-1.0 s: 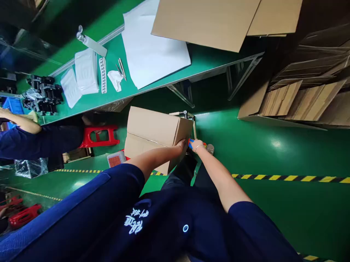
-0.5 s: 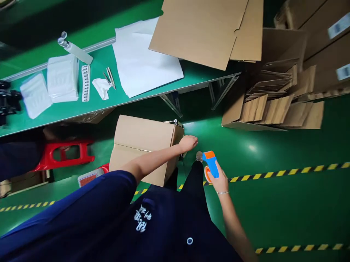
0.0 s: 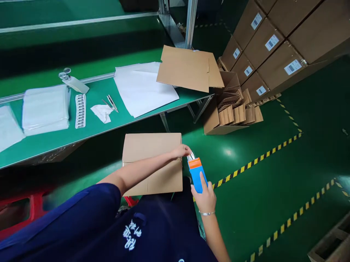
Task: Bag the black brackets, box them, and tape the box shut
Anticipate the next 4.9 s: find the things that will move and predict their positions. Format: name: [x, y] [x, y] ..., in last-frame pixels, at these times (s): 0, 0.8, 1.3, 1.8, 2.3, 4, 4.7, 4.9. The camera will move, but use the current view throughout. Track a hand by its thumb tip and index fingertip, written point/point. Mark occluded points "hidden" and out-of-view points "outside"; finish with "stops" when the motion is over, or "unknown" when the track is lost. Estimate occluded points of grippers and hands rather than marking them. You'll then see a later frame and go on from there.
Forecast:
blue and orange tape dispenser: [197, 175] [192, 218] [182, 212] [185, 226] [133, 213] [124, 204] [178, 148] [187, 100]
left hand: [194, 148]/[193, 150] [180, 136]/[179, 134] [174, 203]/[181, 205] [178, 209]/[178, 203] [145, 170]/[146, 169] unknown
right hand: [195, 186]/[202, 175] [186, 228]/[194, 213] [179, 219]/[186, 207] [182, 230]/[191, 218] [125, 228]/[140, 212] [118, 208]/[130, 201] [178, 155]/[184, 148] [183, 105]/[184, 99]

